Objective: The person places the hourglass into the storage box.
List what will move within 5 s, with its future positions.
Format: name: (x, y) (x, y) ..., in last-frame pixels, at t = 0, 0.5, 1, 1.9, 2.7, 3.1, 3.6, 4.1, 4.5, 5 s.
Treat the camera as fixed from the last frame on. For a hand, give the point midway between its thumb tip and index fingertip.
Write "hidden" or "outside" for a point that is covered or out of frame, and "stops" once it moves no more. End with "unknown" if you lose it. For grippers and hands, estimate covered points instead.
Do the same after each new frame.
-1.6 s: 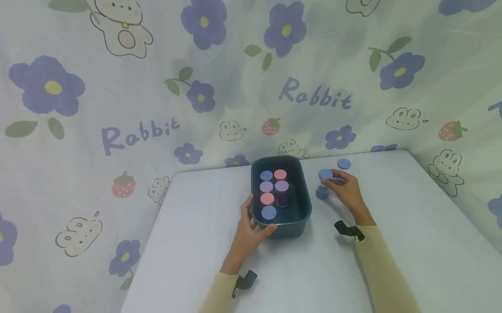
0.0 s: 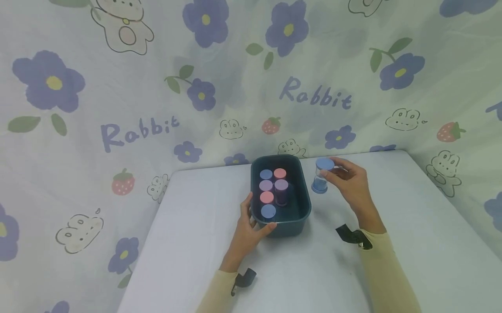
blue hourglass: (322, 176) (314, 177) (299, 182) (286, 190) (282, 198) stops
right hand: (318, 165) (310, 167) (294, 174) (278, 185) (274, 197) stops

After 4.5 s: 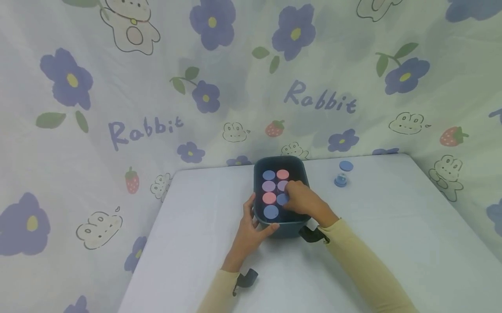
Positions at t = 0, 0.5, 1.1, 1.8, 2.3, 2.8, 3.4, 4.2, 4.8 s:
right hand: (276, 203) (276, 202) (282, 194) (340, 163) (352, 161) (355, 164) (344, 167) (335, 171) (329, 165)

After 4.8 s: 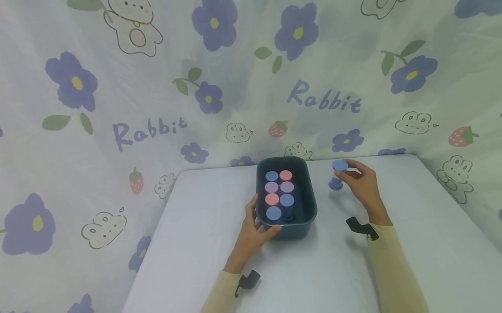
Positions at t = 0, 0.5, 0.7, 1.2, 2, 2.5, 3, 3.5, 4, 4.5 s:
blue hourglass: (338, 175) (335, 174) (333, 175) (327, 177) (307, 189) (297, 199) (293, 206) (293, 209) (291, 213) (290, 215)
right hand: (333, 166) (329, 164) (328, 164) (322, 168) (299, 181) (289, 193) (285, 202) (286, 208) (284, 212) (283, 217)

